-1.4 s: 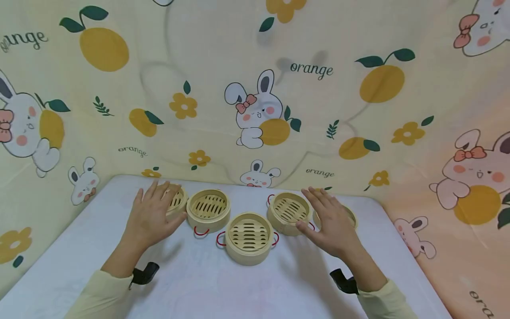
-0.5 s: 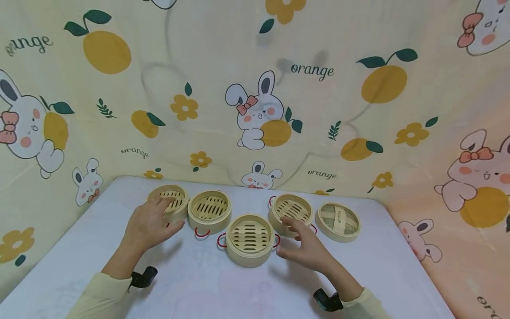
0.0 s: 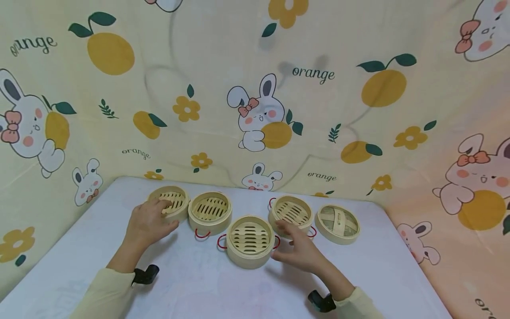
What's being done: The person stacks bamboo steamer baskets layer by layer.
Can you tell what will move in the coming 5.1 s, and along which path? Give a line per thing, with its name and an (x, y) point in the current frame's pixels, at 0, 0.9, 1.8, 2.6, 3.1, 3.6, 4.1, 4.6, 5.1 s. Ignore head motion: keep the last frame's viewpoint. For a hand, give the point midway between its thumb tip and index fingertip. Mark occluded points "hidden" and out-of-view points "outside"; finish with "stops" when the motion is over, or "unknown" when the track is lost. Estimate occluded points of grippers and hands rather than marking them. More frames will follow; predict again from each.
bamboo steamer basket with red handles: (169, 204) (168, 203) (160, 204) (170, 202) (183, 201) (197, 201) (209, 201) (223, 202) (234, 209)
left hand: (178, 213) (175, 214) (167, 217) (176, 219) (187, 218) (200, 219) (213, 219) (224, 220) (234, 227)

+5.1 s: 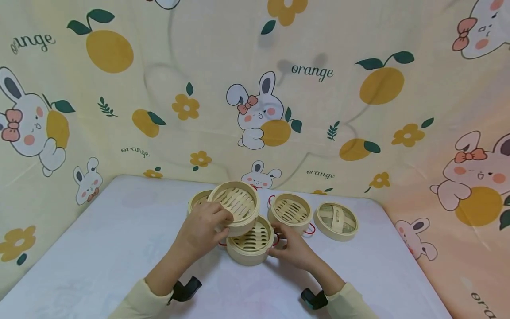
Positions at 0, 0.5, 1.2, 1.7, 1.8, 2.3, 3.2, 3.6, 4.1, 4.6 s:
bamboo steamer basket with red handles: (233, 206) (242, 211) (250, 220) (252, 222) (252, 223) stops
left hand: (234, 225) (240, 229) (247, 236) (249, 239) stops

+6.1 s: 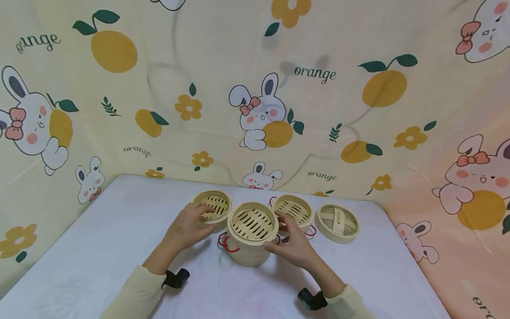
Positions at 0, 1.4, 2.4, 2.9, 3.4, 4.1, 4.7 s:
bamboo steamer basket with red handles: (210, 210) (211, 210) (211, 208) (210, 205) (208, 203) (206, 199) (205, 196)
left hand: (219, 219) (217, 222) (216, 220) (215, 217) (213, 215) (211, 210) (210, 208)

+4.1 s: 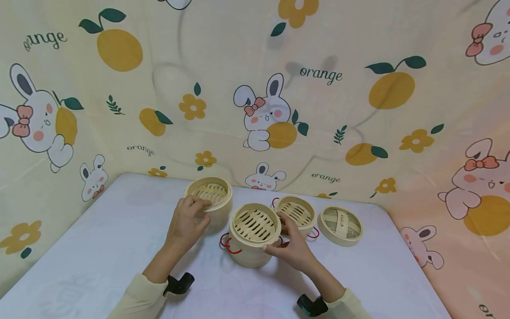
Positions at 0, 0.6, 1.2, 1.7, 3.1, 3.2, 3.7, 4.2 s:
bamboo steamer basket with red handles: (209, 199) (208, 196) (216, 196) (226, 198) (252, 211) (253, 211) (254, 213) (256, 216)
left hand: (213, 211) (212, 208) (219, 210) (228, 214) (253, 228) (253, 228) (254, 230) (256, 231)

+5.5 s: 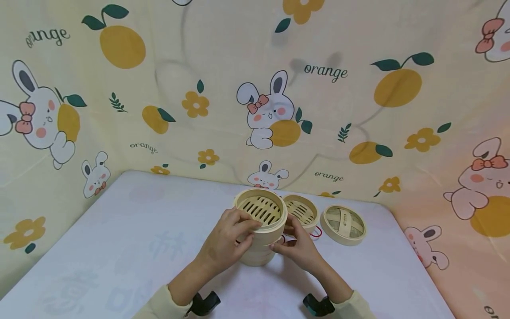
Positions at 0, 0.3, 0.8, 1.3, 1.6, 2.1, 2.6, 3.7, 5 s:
bamboo steamer basket with red handles: (299, 214) (299, 214) (299, 214) (299, 214) (299, 214) (297, 213) (297, 213) (302, 205) (310, 182)
left hand: (262, 230) (262, 230) (254, 220) (249, 211) stops
right hand: (280, 228) (280, 228) (286, 228) (297, 227) (295, 224) (294, 225) (295, 225) (302, 215) (313, 197)

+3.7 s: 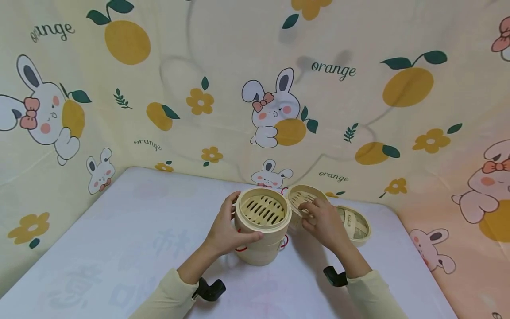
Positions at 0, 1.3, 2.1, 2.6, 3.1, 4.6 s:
bamboo steamer basket with red handles: (307, 206) (315, 182) (289, 185) (275, 191) (269, 196) (266, 200)
right hand: (306, 215) (319, 197) (296, 203) (284, 208) (278, 211) (274, 216)

